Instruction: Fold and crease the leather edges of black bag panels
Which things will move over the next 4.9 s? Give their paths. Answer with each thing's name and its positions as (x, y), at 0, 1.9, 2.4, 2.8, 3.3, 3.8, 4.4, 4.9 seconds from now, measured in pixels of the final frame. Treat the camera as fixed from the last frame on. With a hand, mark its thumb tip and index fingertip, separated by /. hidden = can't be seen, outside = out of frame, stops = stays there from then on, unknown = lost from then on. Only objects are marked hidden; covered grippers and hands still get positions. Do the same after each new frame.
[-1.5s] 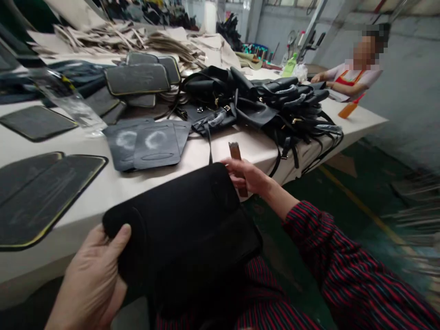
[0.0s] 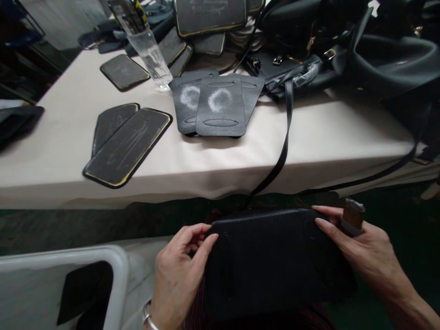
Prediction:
black leather bag: (275, 264) hidden (293, 226) (302, 246) (250, 275) (240, 286) (251, 275) (283, 223)
orange-brown utility knife: (352, 218) hidden (351, 218) (359, 220) (244, 282) (245, 278) (247, 278) (223, 248)

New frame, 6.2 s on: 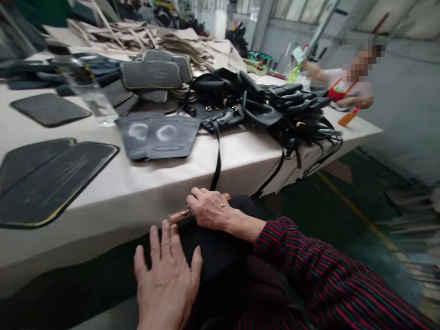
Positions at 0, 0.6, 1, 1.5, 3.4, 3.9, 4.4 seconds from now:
black leather bag: (210, 246) (236, 238) (231, 236) (224, 235) (224, 227) (228, 219) (223, 231)
orange-brown utility knife: (187, 214) (283, 206) (271, 206) (275, 204) (264, 202) (261, 200) (265, 199)
left hand: (197, 247)/(179, 222) (218, 242)/(193, 218) (209, 239)/(186, 216) unknown
right hand: (199, 204)/(196, 205) (273, 211)/(270, 216) (262, 214)/(266, 215) (260, 211)/(266, 217) (252, 204)/(260, 211) stops

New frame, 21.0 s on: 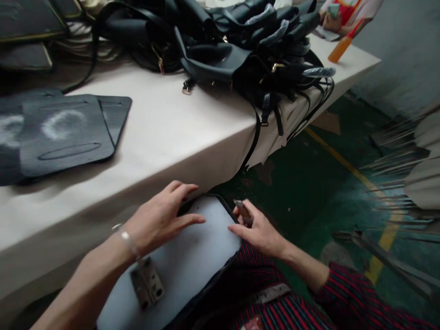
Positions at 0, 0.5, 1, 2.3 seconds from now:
orange-brown utility knife: (243, 213) (257, 226) stops
black leather bag: (175, 270) (189, 266) (187, 266) (179, 264)
white hinged plastic board: (172, 264) (182, 264) (182, 263) (177, 258)
left hand: (200, 215)/(198, 194) (219, 193)/(218, 197) (215, 194)/(212, 200) outside
right hand: (229, 222)/(234, 213) (244, 226)/(243, 231) (236, 230)/(241, 234) (235, 235)/(241, 230)

